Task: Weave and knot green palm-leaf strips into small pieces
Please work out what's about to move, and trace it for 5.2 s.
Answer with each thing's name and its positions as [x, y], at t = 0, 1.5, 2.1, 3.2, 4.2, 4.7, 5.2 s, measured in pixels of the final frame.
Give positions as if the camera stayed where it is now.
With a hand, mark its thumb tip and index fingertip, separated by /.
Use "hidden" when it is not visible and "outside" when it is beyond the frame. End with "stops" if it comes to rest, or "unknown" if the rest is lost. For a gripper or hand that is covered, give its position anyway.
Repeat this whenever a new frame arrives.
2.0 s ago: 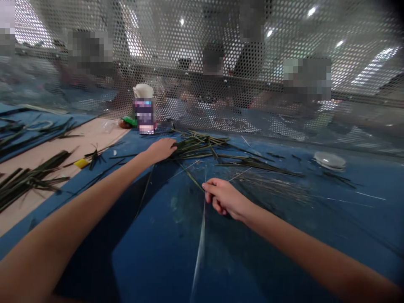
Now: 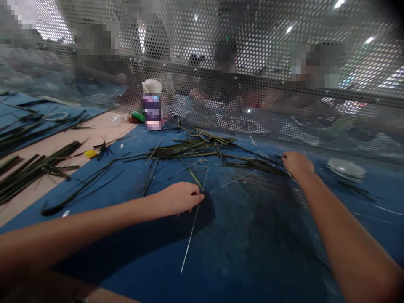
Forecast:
small knotted palm-leaf piece: hidden hidden [227, 202] [227, 202] [213, 225] stops
bundle of dark palm leaves: [259, 165] [259, 165] [259, 165] [259, 165] [259, 165] [281, 174] [279, 193]
left hand: [205, 196]/[195, 205] [200, 202]/[201, 203] [189, 187]/[204, 188] [185, 182]/[198, 186] [194, 187]/[202, 190] [199, 187]/[204, 189] [200, 182]/[205, 183]
right hand: [277, 156]/[275, 152] [220, 200]/[215, 208] [226, 197]/[220, 201] [226, 193]/[223, 200] unknown

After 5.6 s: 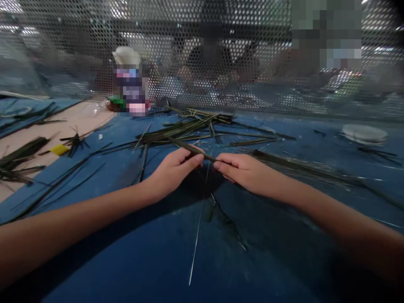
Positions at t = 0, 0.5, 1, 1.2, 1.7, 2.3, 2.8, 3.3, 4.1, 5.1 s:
long green palm-leaf strip: [218, 162] [231, 188] [237, 214] [245, 209] [251, 215] [211, 224] [219, 218] [222, 223] [217, 225] [213, 213]
left hand: [204, 158]/[203, 164] [209, 164]/[206, 171] [216, 173]/[207, 182] [212, 169]/[205, 179] [214, 172]/[207, 186] [214, 175]/[203, 183] [217, 180]/[202, 183] [217, 178]/[202, 180] [219, 181]/[207, 184] [218, 182]/[208, 185]
right hand: [213, 167]/[216, 177] [210, 172]/[211, 177] [207, 182]/[211, 187] [215, 168]/[220, 177] [214, 169]/[221, 176] [211, 179]/[212, 177] [212, 177]/[217, 175] [210, 177]/[219, 186] [211, 176]/[217, 186] [213, 176]/[216, 186]

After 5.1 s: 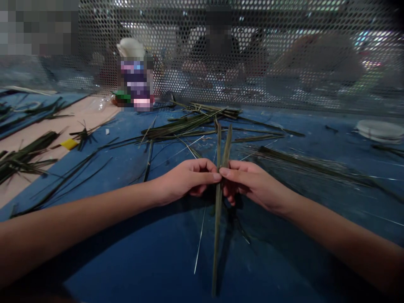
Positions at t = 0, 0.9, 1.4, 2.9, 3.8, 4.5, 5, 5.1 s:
long green palm-leaf strip: [218, 206] [219, 181] [222, 168] [245, 144] [248, 140] [251, 109] [220, 124] [220, 125]
narrow green palm-leaf strip: hidden hidden [214, 147] [200, 140] [204, 124] [218, 139] stops
left hand: [223, 176]/[214, 179] [222, 174]/[212, 177] [218, 163]/[213, 170] [215, 158]/[210, 165] [204, 152]/[201, 151] [219, 173]/[211, 177] [220, 172]/[210, 181] [224, 173]/[211, 181]
right hand: [218, 171]/[221, 180] [219, 172]/[219, 176] [223, 161]/[224, 167] [225, 158]/[227, 164] [231, 153]/[236, 159] [217, 169]/[221, 172] [214, 178]/[220, 183] [215, 179]/[222, 183]

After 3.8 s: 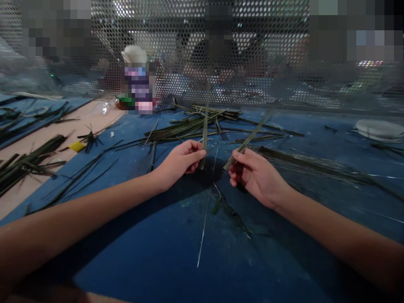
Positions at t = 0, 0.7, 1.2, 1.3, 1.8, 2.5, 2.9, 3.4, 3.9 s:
long green palm-leaf strip: [248, 141] [249, 112] [221, 126] [221, 127] [222, 128] [224, 132] [229, 149] [228, 129] [225, 143]
narrow green palm-leaf strip: [206, 126] [219, 140] stops
left hand: [206, 152]/[203, 152] [220, 172]/[213, 176] [222, 171]/[212, 180] [225, 172]/[213, 180] [227, 177]/[210, 184] [226, 175]/[211, 182] [222, 173]/[209, 181] [227, 172]/[213, 181] [221, 168]/[211, 177]
right hand: [232, 153]/[236, 159] [219, 168]/[222, 171] [216, 177]/[222, 181] [217, 178]/[223, 182] [216, 182]/[224, 186] [221, 175]/[226, 179] [224, 177]/[229, 180] [223, 171]/[223, 174] [221, 173]/[222, 169]

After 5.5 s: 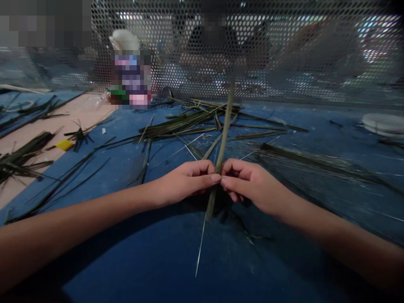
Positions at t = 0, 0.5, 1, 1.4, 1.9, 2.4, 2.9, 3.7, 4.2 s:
long green palm-leaf strip: [222, 151] [221, 158] [222, 166] [220, 164] [217, 173] [222, 171] [224, 170] [232, 160] [220, 163]
left hand: [224, 177]/[209, 184] [218, 178]/[205, 184] [223, 180]/[205, 187] [224, 171]/[210, 182] [220, 171]/[208, 182] [223, 175]/[210, 186] [221, 172]/[215, 181] [217, 168]/[209, 178] [217, 170]/[208, 178]
right hand: [218, 181]/[224, 183] [220, 176]/[221, 177] [215, 177]/[221, 179] [215, 181]/[219, 186] [219, 176]/[221, 177] [223, 171]/[223, 173] [219, 172]/[220, 176] [221, 177]/[225, 178] [225, 167]/[223, 165]

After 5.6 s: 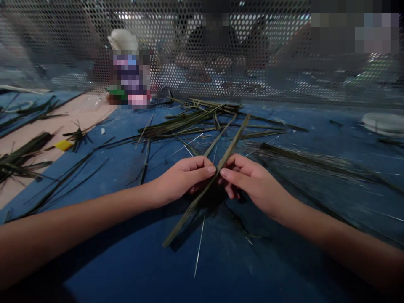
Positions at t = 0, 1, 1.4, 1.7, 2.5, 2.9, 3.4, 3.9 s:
long green palm-leaf strip: [213, 178] [208, 186] [207, 184] [205, 169] [194, 201] [195, 197] [187, 197] [166, 186]
left hand: [217, 169]/[212, 180] [217, 172]/[210, 182] [216, 170]/[209, 180] [211, 164]/[203, 172] [219, 173]/[210, 180] [216, 173]/[206, 179] [215, 174]/[204, 180] [196, 160]/[190, 164]
right hand: [220, 173]/[221, 178] [219, 180]/[222, 180] [222, 171]/[223, 173] [224, 169]/[226, 172] [216, 170]/[226, 179] [215, 174]/[220, 180] [224, 163]/[227, 168] [230, 162]/[235, 165]

